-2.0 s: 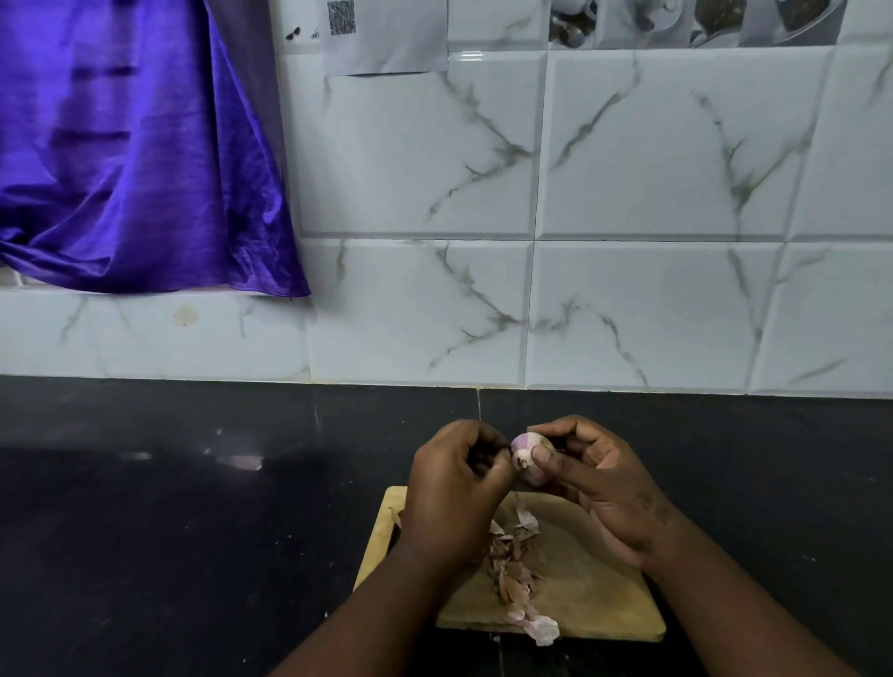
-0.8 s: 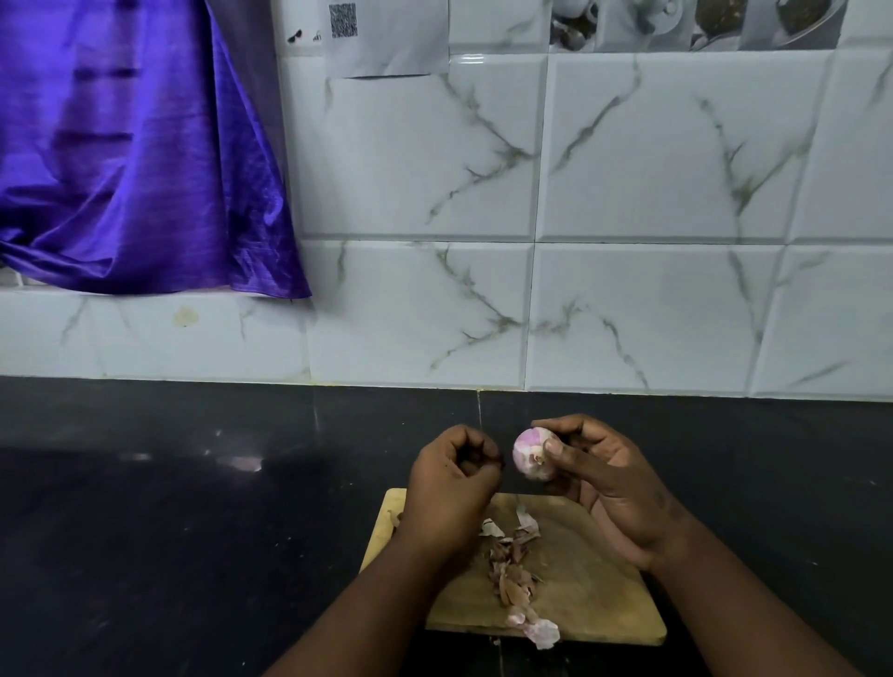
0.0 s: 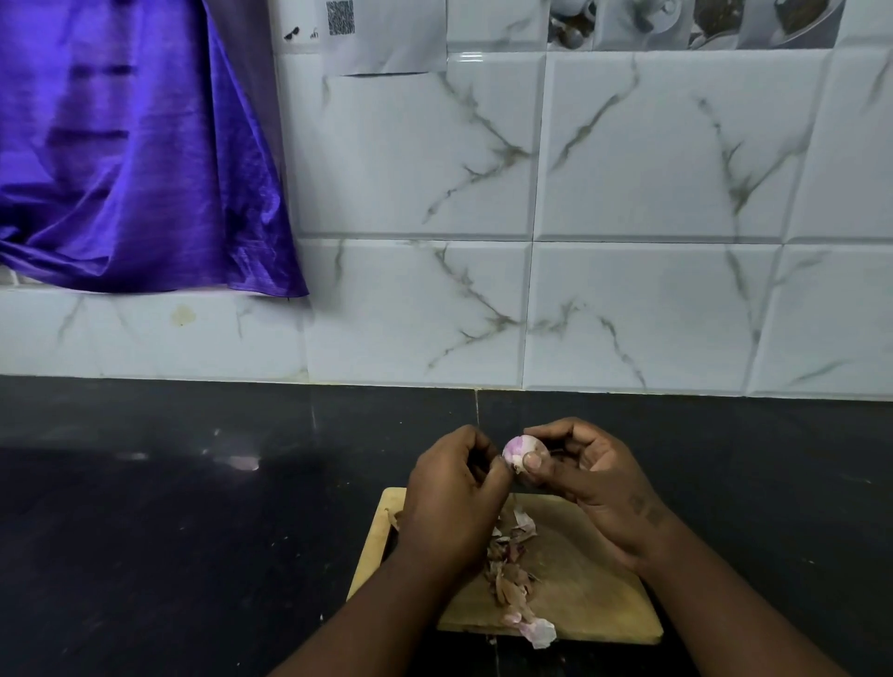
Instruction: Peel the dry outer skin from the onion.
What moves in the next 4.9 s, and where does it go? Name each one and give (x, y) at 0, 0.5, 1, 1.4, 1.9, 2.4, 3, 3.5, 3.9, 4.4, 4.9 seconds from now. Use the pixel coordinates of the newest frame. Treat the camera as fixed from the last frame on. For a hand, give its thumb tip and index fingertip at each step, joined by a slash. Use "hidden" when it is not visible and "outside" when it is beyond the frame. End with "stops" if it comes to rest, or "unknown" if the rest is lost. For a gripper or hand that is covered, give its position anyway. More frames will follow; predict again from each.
small pink onion: (526, 458) (533, 453) (539, 447) (531, 449) (526, 456) (536, 447) (535, 452) (536, 459) (538, 474) stops
left hand: (500, 458)/(503, 468) (496, 452)/(495, 464) (499, 474)/(512, 477) (518, 452)/(515, 470) (493, 466)/(502, 468) (509, 448)/(515, 463) (490, 482)/(495, 476) (509, 445)/(513, 433) (514, 462)/(518, 450) (515, 468)/(512, 464) (507, 457)/(501, 457)
right hand: (529, 464)/(527, 436) (546, 451)/(528, 429) (556, 443)/(535, 425) (543, 457)/(533, 429) (530, 469)/(529, 434) (547, 456)/(537, 428) (555, 457)/(531, 431) (546, 442)/(523, 444) (542, 438)/(530, 461) (539, 448)/(526, 473) (534, 455)/(520, 460)

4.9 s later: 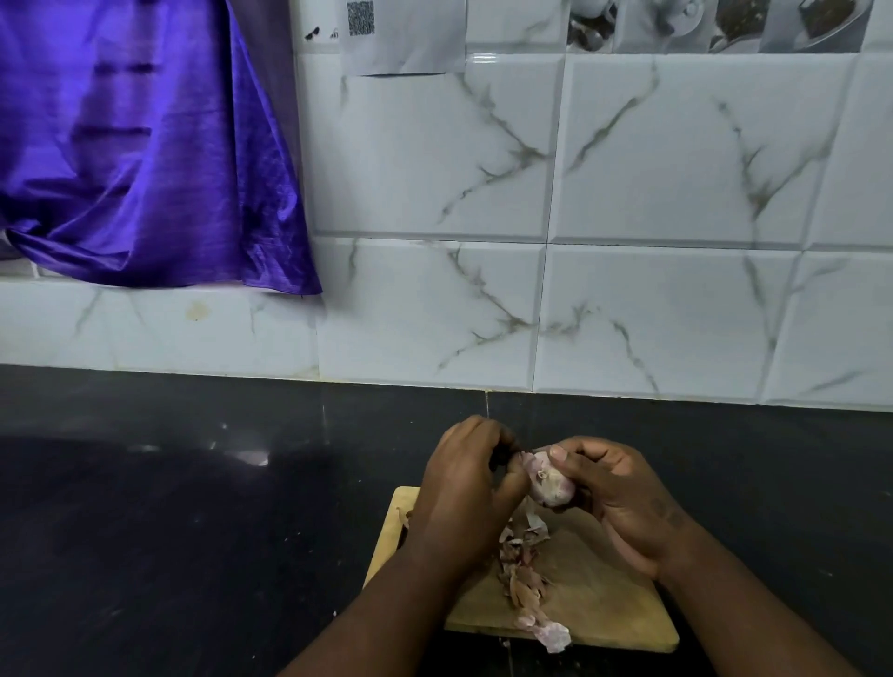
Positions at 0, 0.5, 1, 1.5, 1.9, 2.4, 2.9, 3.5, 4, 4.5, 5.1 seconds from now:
small pink onion: (550, 477) (558, 458) (553, 450) (547, 456) (545, 455) (549, 444) (544, 443) stops
left hand: (522, 459)/(516, 459) (507, 478)/(506, 487) (515, 443)/(507, 482) (517, 452)/(513, 466) (510, 458)/(507, 471) (530, 461)/(527, 483) (525, 451)/(526, 471) (512, 453)/(514, 473) stops
right hand: (552, 457)/(536, 462) (587, 443)/(547, 431) (575, 438)/(545, 431) (568, 446)/(539, 432) (571, 442)/(537, 429) (573, 437)/(546, 419) (568, 450)/(547, 419) (562, 450)/(546, 417) (552, 458)/(543, 425) (558, 453)/(542, 423) (564, 450)/(543, 424)

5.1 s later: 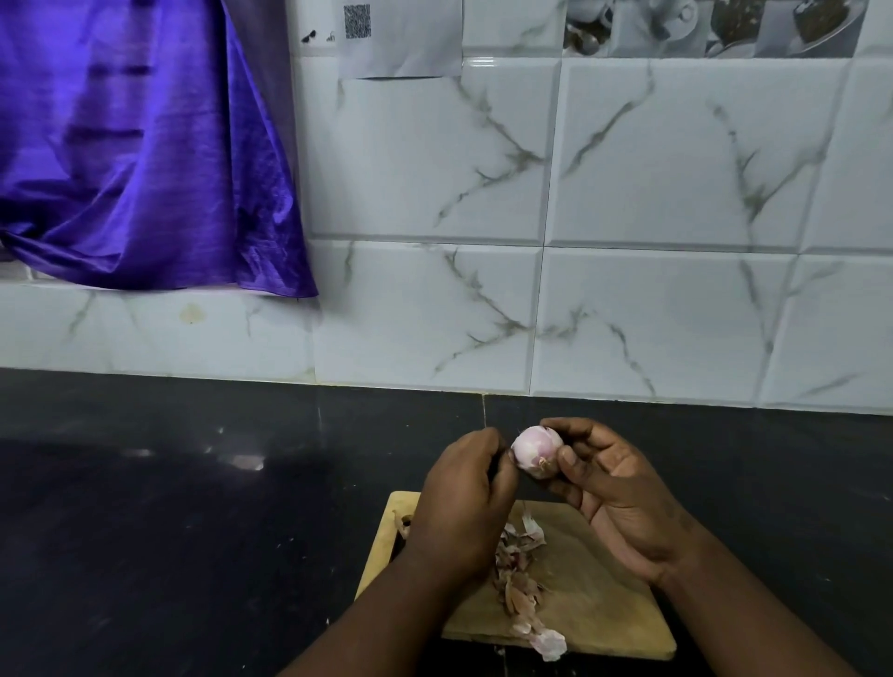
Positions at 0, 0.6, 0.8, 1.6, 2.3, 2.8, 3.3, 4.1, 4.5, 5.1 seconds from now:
small pink onion: (537, 451) (533, 467) (540, 467) (559, 450) (541, 457) (554, 449) (545, 458) (542, 455) (550, 466) (538, 467)
left hand: (509, 453)/(507, 480) (496, 461)/(484, 491) (490, 459)/(476, 491) (523, 460)/(536, 422) (495, 452)/(503, 458) (514, 455)/(531, 420) (507, 457)/(518, 457) (483, 470)/(505, 458) (495, 470)/(478, 495) (499, 455)/(507, 446)
right hand: (559, 455)/(539, 428) (549, 464)/(525, 445) (563, 462)/(526, 443) (573, 438)/(541, 428) (563, 448)/(532, 434) (567, 440)/(543, 429) (570, 456)/(536, 436) (566, 447)/(537, 441) (566, 448)/(534, 450) (553, 459)/(536, 448)

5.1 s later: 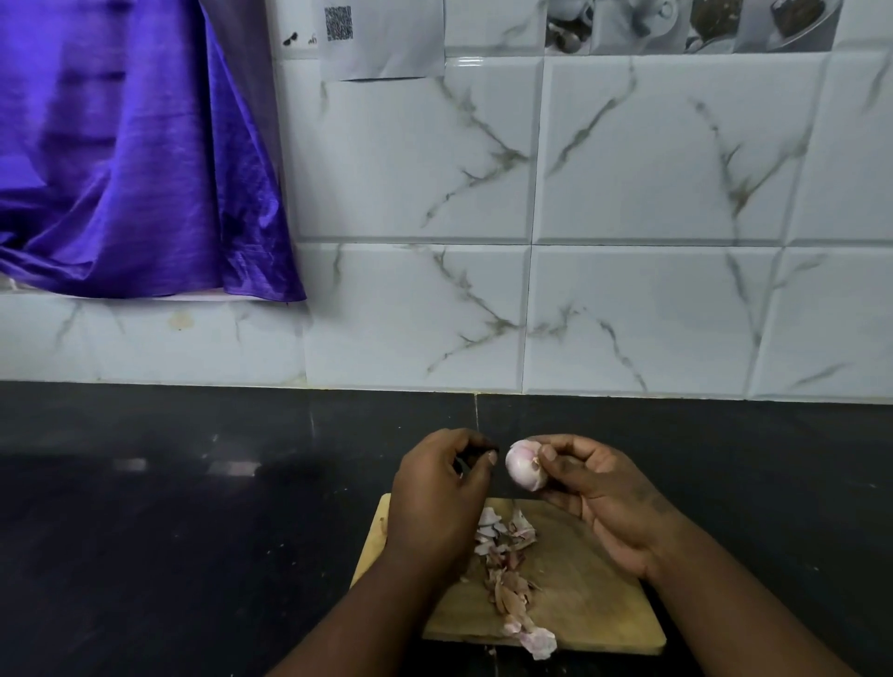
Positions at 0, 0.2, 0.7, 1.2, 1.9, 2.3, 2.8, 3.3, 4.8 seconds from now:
small pink onion: (527, 465) (525, 473) (524, 484) (526, 480) (526, 475) (523, 474) (523, 461) (534, 457) (534, 455)
left hand: (488, 455)/(495, 445) (502, 455)/(508, 438) (511, 469)/(518, 457) (512, 466)/(513, 458) (503, 463)/(512, 456) (507, 460)/(507, 455) (473, 465)/(481, 471) (494, 455)/(509, 446) (489, 427)/(507, 470)
right hand: (541, 457)/(526, 446) (533, 462)/(526, 450) (529, 473)/(521, 456) (533, 470)/(520, 451) (532, 467)/(524, 446) (530, 464)/(519, 445) (542, 449)/(522, 429) (551, 442)/(528, 432) (560, 447)/(523, 432)

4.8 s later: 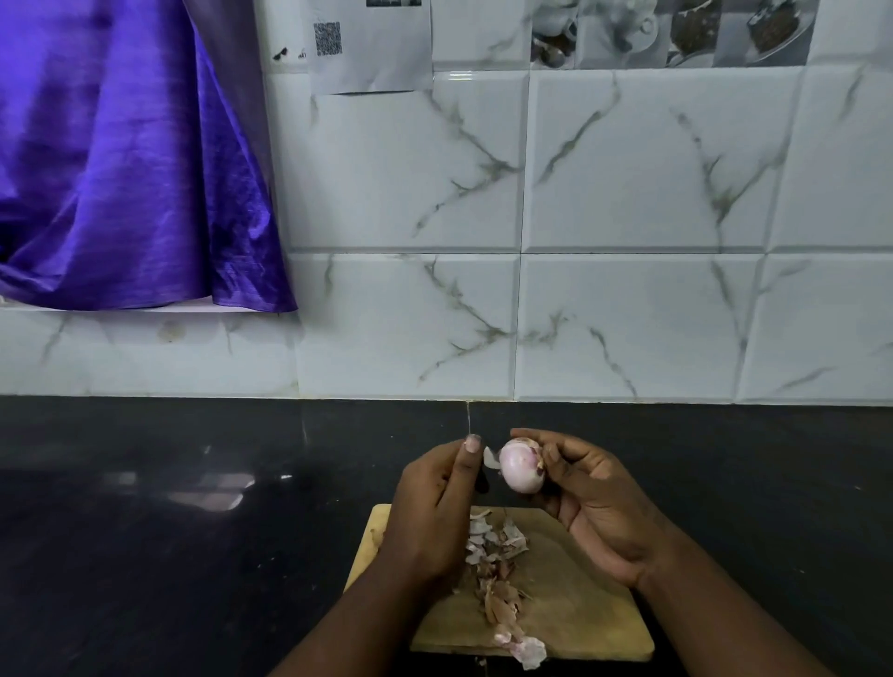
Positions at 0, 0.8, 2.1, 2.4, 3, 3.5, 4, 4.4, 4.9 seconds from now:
small pink onion: (522, 465) (514, 481) (517, 496) (522, 478) (519, 482) (519, 482) (523, 483) (518, 481) (516, 480)
left hand: (477, 437)/(496, 479) (469, 489)/(483, 480) (489, 470)/(493, 472) (466, 484)/(462, 500) (500, 459)/(495, 488) (490, 462)/(487, 487) (477, 469)/(495, 463) (495, 467)/(508, 448) (490, 466)/(500, 454)
right hand: (546, 457)/(511, 441) (527, 468)/(507, 457) (519, 474)/(508, 475) (539, 467)/(514, 454) (532, 468)/(513, 459) (534, 469)/(508, 457) (539, 459)/(513, 459) (533, 464)/(516, 466) (522, 492)/(511, 460)

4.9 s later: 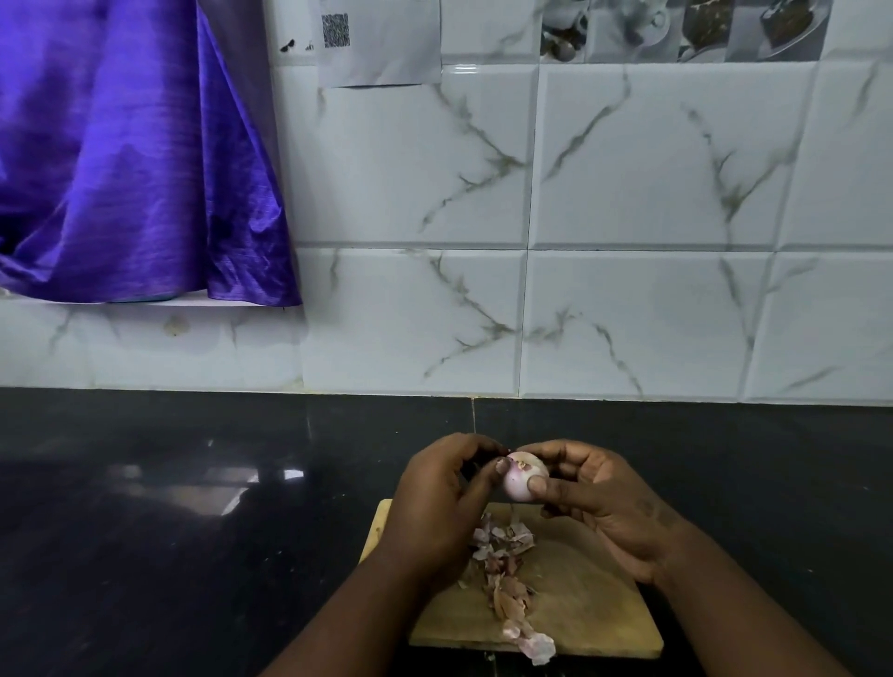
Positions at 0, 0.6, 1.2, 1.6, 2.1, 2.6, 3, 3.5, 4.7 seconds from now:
small pink onion: (525, 476) (522, 485) (519, 480) (518, 478) (521, 479) (519, 468) (506, 478) (518, 470) (528, 479)
pale strip of onion skin: hidden hidden hidden hidden hidden (485, 458) (476, 470) hidden (505, 540)
left hand: (498, 462)/(509, 450) (496, 468)/(508, 461) (494, 461)/(500, 453) (490, 461)/(498, 453) (493, 462)/(505, 456) (466, 444)/(487, 448) (454, 457)/(471, 467) (479, 467)/(470, 501) (473, 472)/(485, 465)
right hand: (531, 488)/(519, 456) (528, 481)/(515, 469) (525, 486)/(512, 460) (527, 488)/(511, 459) (529, 484)/(512, 457) (528, 473)/(510, 443) (515, 494)/(500, 451) (530, 473)/(507, 444) (540, 476)/(518, 441)

